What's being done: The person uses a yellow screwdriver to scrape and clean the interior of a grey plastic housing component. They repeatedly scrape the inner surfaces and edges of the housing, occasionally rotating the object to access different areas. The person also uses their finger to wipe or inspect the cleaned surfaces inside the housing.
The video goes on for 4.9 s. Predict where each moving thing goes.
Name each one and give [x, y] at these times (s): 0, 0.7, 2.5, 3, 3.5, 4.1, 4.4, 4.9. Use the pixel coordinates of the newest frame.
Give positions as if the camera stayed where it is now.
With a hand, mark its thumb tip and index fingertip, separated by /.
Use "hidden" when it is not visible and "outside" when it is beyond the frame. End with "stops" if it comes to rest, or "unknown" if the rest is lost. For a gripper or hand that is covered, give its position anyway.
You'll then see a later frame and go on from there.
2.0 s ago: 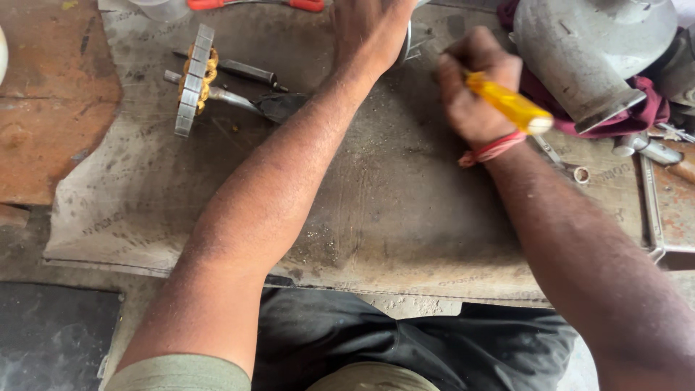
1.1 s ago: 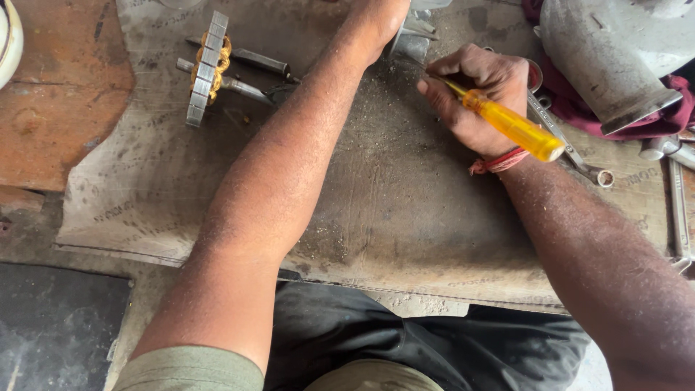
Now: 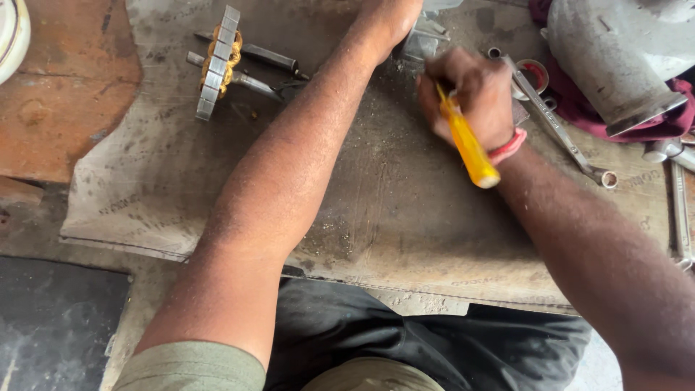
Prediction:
yellow-handled screwdriver: [453, 117] [456, 108] [479, 102] [470, 101] [491, 103] [481, 110] [573, 77] [539, 113]
grey finned housing component: [425, 17] [424, 18] hidden hidden [429, 18] [435, 5] outside [444, 8]
right hand: [426, 75]/[437, 78] [420, 69]/[434, 74] [435, 67]/[446, 69] [428, 65]/[444, 65] [427, 77]/[439, 76] [426, 80]/[439, 67] [495, 54]/[494, 70] [479, 84]/[484, 74]

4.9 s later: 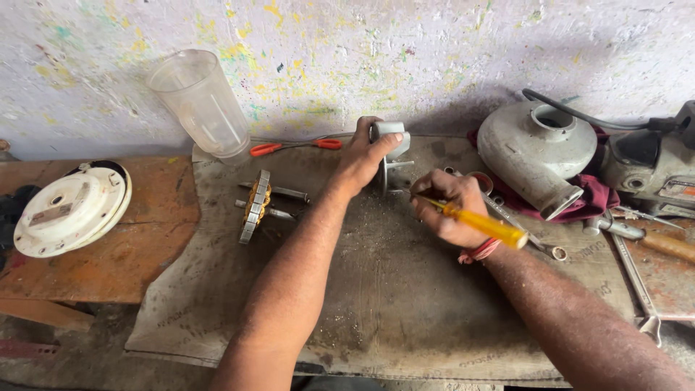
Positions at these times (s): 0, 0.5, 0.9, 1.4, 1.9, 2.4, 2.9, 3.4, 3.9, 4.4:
yellow-handled screwdriver: [464, 216] [442, 224] [446, 213] [433, 238] [434, 233] [431, 242] [434, 241] [440, 225] [515, 176] [487, 201]
grey finned housing component: [393, 157] [399, 157] [398, 159] [396, 160] [398, 160] [397, 161] [398, 162] [398, 161] [399, 166] [392, 173]
left hand: [397, 137]/[381, 120] [405, 145]/[386, 113] [402, 148]/[385, 117] [402, 148]/[386, 118] [405, 151]/[387, 118] [404, 152]/[387, 117] [407, 152]/[388, 118] [405, 150]/[388, 119] [391, 135]/[389, 132] [392, 160]/[396, 142]
right hand: [419, 202]/[421, 196] [408, 206]/[410, 198] [410, 200]/[413, 195] [405, 208]/[409, 202] [404, 209]/[411, 207] [404, 214]/[411, 211] [407, 209]/[415, 209] [405, 211]/[412, 208] [464, 156]/[464, 172] [431, 203]/[433, 197]

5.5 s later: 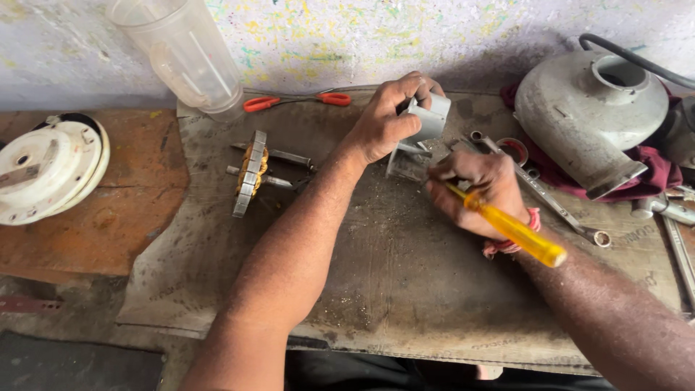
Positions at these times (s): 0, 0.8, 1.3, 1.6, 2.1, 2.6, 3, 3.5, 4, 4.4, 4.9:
yellow-handled screwdriver: [486, 211] [485, 205] [490, 212] [494, 198] [513, 185] [514, 182] [527, 167] [535, 169] [509, 181] [532, 175] [506, 187]
left hand: [414, 126]/[418, 112] [437, 117]/[421, 120] [434, 112]/[426, 117] [433, 112]/[420, 119] [437, 106]/[411, 118] stops
right hand: [429, 187]/[433, 180] [427, 186]/[437, 183] [428, 192]/[436, 189] [433, 185]/[443, 183] [441, 179]/[447, 176] [441, 179]/[450, 180] [458, 183]/[457, 178] [462, 186]/[463, 178] [452, 188]/[453, 182] [459, 188]/[458, 181] [446, 195]/[443, 183]

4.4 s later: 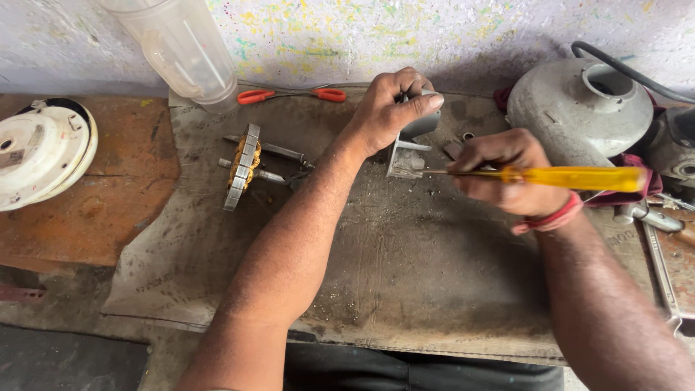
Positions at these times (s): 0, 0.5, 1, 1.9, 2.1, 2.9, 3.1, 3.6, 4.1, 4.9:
yellow-handled screwdriver: [526, 175] [500, 186] [525, 177] [501, 209] [492, 202] [458, 206] [475, 201] [490, 189] [484, 185] [465, 202]
left hand: [439, 103]/[414, 111] [439, 102]/[412, 108] [440, 102]/[418, 110] [438, 100]/[415, 108] [432, 101]/[414, 110] [429, 96]/[416, 106] [433, 95]/[420, 105] [428, 90]/[415, 103] stops
right hand: [454, 185]/[453, 177] [441, 191]/[439, 178] [450, 182]/[449, 173] [436, 186]/[441, 177] [436, 189]/[435, 176] [422, 183]/[422, 171] [420, 176]/[425, 169] [435, 168]/[442, 164] [430, 165]/[438, 162] [418, 170]/[420, 164]

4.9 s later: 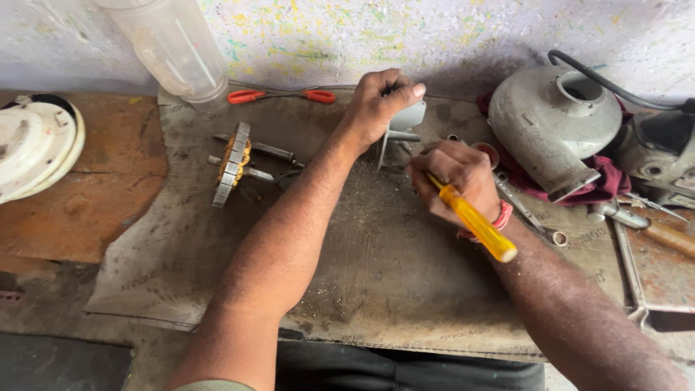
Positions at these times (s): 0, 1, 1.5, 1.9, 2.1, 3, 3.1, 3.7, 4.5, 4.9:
yellow-handled screwdriver: [455, 201] [509, 163] [504, 164] [489, 172] [485, 175] [453, 167] [452, 166] [546, 188] [475, 186] [483, 185]
grey finned housing component: [401, 129] [408, 136] [420, 128] [420, 120] [415, 110] [414, 115] [410, 112] [390, 99] [396, 102] [397, 102]
left hand: [419, 91]/[403, 104] [425, 127]/[412, 115] [417, 143]/[427, 128] [432, 153]/[450, 85] [434, 151]/[426, 62] [437, 144]/[418, 62] [437, 127]/[404, 55] [393, 64]/[373, 58] [390, 47]/[379, 75] [388, 49]/[379, 73]
right hand: [410, 170]/[413, 164] [465, 129]/[467, 130] [459, 131]/[460, 126] [453, 140]/[457, 131] [452, 143]/[457, 135] [456, 156]/[456, 118] [474, 153]/[460, 123] [482, 136]/[471, 119] [428, 148]/[419, 130] [427, 155]/[415, 142]

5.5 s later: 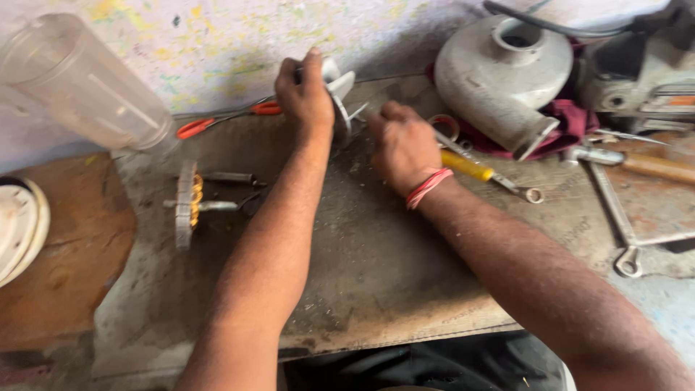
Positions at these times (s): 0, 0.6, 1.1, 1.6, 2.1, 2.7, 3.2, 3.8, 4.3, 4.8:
yellow-handled screwdriver: [443, 159] [434, 164] [437, 161] [436, 159] [431, 166] [436, 160] [427, 145] [413, 123] [441, 120] [400, 172]
grey finned housing component: [338, 100] [340, 101] [339, 101] [341, 101] [340, 102] [340, 103] [338, 116] [343, 109] [344, 107] [348, 106]
left hand: [309, 54]/[312, 78] [313, 53]/[314, 77] [312, 53]/[313, 78] [314, 53]/[313, 77] [316, 52]/[316, 75] [313, 54]/[313, 78] [334, 80]/[329, 85] [337, 78]/[331, 56] [340, 82]/[343, 53] [341, 87]/[357, 55]
right hand: [376, 145]/[361, 128] [374, 150]/[360, 130] [379, 155]/[365, 135] [381, 148]/[364, 130] [379, 146]/[363, 132] [379, 153]/[365, 134] [407, 120]/[393, 114] [423, 101]/[399, 83] [382, 142]/[385, 141] [350, 168]/[350, 159]

